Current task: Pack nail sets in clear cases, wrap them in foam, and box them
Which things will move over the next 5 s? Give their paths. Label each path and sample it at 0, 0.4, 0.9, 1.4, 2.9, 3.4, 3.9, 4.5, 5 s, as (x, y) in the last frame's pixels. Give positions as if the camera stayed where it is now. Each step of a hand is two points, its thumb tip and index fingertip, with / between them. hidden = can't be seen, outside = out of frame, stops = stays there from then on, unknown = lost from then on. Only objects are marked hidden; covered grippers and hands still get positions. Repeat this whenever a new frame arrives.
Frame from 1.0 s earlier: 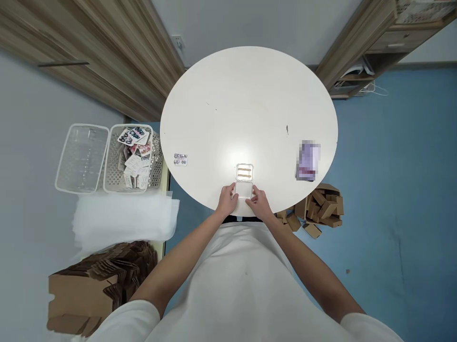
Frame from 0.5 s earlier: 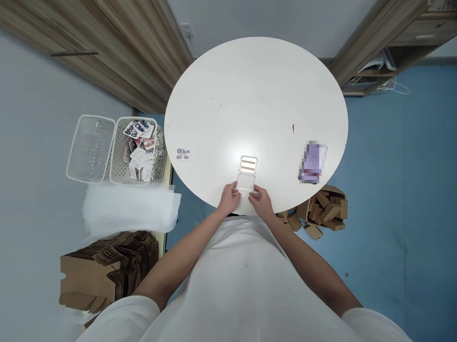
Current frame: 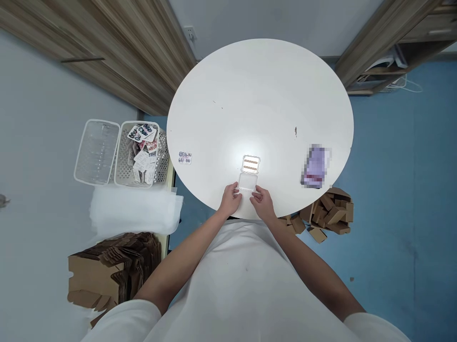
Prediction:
clear plastic nail case: (249, 174) (249, 172) (249, 172) (249, 172) (249, 172) (249, 172) (237, 183) (226, 193) (229, 195)
card of purple press-on nails: (185, 158) (185, 158) (185, 158) (186, 160) (247, 181) (247, 181) (235, 193) (222, 205) (224, 205)
left hand: (240, 195)/(238, 183) (217, 193)/(216, 186) (182, 167)/(177, 153) (183, 165)/(184, 152) (240, 190)/(246, 174) (242, 192)/(239, 178) (229, 190)/(229, 188) (215, 199)/(219, 196) (216, 199)/(220, 195)
right hand: (252, 198)/(255, 187) (238, 197)/(238, 194) (196, 171)/(198, 161) (195, 169)/(195, 154) (252, 192)/(254, 175) (252, 192)/(256, 175) (242, 198)/(246, 185) (236, 196)/(239, 189) (240, 200)/(242, 193)

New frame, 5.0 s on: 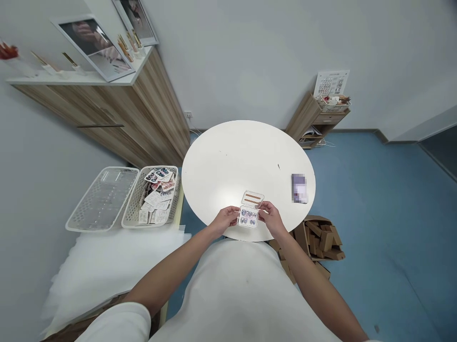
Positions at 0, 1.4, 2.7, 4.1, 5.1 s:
clear plastic nail case: (250, 209) (260, 211) (240, 201) (194, 187) (194, 187)
card of purple press-on nails: (248, 218) (260, 213) hidden hidden hidden
left hand: (241, 213)/(241, 213) (256, 221)/(253, 213) (238, 211)/(232, 202) (198, 211)/(193, 204) (168, 289)/(164, 280)
right hand: (259, 210)/(259, 207) (267, 219)/(268, 213) (246, 206)/(248, 198) (208, 205)/(213, 194) (203, 271)/(193, 270)

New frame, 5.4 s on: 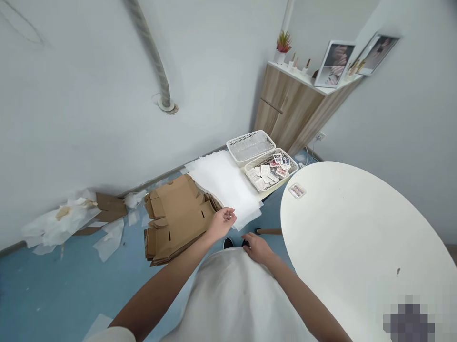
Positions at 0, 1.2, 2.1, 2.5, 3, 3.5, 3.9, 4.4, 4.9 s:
white foam sheet: hidden (218, 175) (223, 180) (227, 181) (261, 203) (308, 244) (330, 259) (338, 244) (335, 247)
left hand: (236, 215)/(235, 211) (234, 187)/(235, 190) (229, 184)/(228, 188) (236, 189)/(229, 187) (260, 212)/(250, 198) unknown
right hand: (247, 246)/(242, 237) (233, 201)/(229, 191) (241, 193)/(235, 185) (245, 190)/(237, 185) (281, 214)/(273, 207) (335, 258)/(340, 243) (354, 285)/(359, 274) (331, 276)/(344, 263) (332, 269)/(344, 257)

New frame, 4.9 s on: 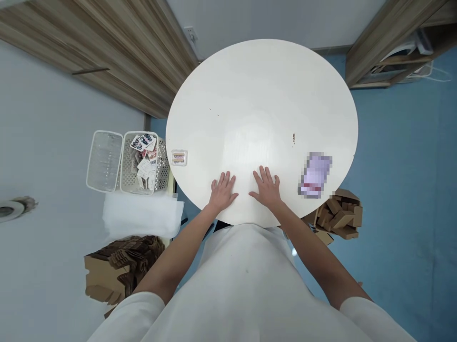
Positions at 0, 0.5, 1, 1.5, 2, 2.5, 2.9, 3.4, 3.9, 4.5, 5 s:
clear plastic nail case: (179, 158) (179, 158) (179, 158) (190, 163) (242, 181) (240, 189) (240, 189) (240, 189) (240, 189) (240, 189) hidden
white foam sheet: (247, 161) (247, 161) (247, 161) (247, 161) (247, 161) (247, 161) (250, 169) (247, 172) (247, 172) (249, 169) (250, 169)
left hand: (237, 193)/(235, 178) (229, 194)/(226, 176) (181, 173)/(169, 159) (192, 180)/(188, 165) (234, 198)/(237, 181) (234, 208)/(235, 194) (231, 212)/(234, 199) (221, 210)/(228, 206) (217, 202)/(223, 197) (221, 184)/(224, 179) (222, 185)/(229, 180)
right hand: (250, 192)/(254, 173) (245, 187)/(252, 169) (178, 183)/(189, 165) (187, 177)/(195, 165) (242, 200)/(247, 186) (247, 214)/(245, 202) (247, 210)/(245, 206) (244, 213)/(242, 214) (254, 218)/(251, 212) (262, 199)/(259, 201) (258, 201)/(246, 192)

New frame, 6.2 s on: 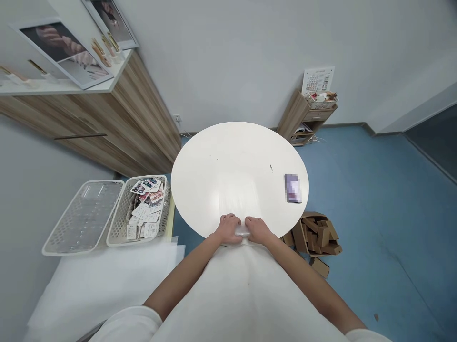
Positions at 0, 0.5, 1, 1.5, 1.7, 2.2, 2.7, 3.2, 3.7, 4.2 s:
white foam sheet: (242, 201) (239, 203) (238, 199) (236, 199) (236, 200) (238, 199) (240, 206) (239, 201) (242, 203) (244, 212)
left hand: (240, 238)/(241, 227) (240, 232)/(240, 226) (232, 217)/(232, 219) (225, 213)/(224, 213) (223, 214)/(222, 212) (236, 223)/(238, 209) (240, 226)/(241, 221) (227, 210)/(223, 216) (236, 211)/(239, 201) (242, 226)/(247, 215)
right hand: (251, 236)/(246, 229) (248, 230)/(246, 226) (247, 217)/(245, 212) (252, 207)/(249, 205) (254, 206)/(253, 204) (244, 225)/(240, 211) (251, 225)/(244, 220) (252, 210)/(249, 208) (262, 205)/(264, 202) (259, 218)/(263, 213)

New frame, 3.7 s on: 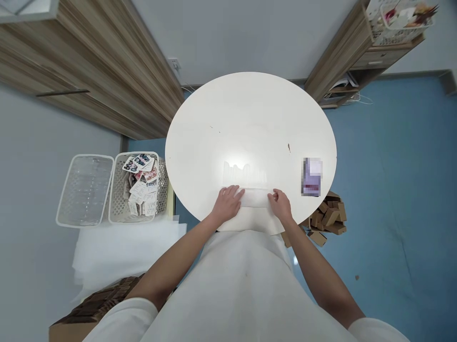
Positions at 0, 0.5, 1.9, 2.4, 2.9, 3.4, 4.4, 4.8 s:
white foam sheet: (246, 191) (248, 201) (253, 200) (253, 202) (257, 198) (257, 202) (261, 211) (256, 205)
left hand: (238, 201)/(242, 190) (244, 216)/(250, 205) (246, 220)/(236, 209) (249, 215)/(243, 211) (258, 220)/(257, 215) (258, 223)/(258, 214) (259, 228)/(263, 219) (254, 214)/(253, 206)
right hand: (270, 195)/(272, 189) (264, 210)/(269, 203) (266, 217)/(261, 201) (263, 221)/(256, 206) (262, 218)/(256, 207) (262, 210)/(257, 205) (270, 224)/(263, 218) (265, 206)/(261, 196)

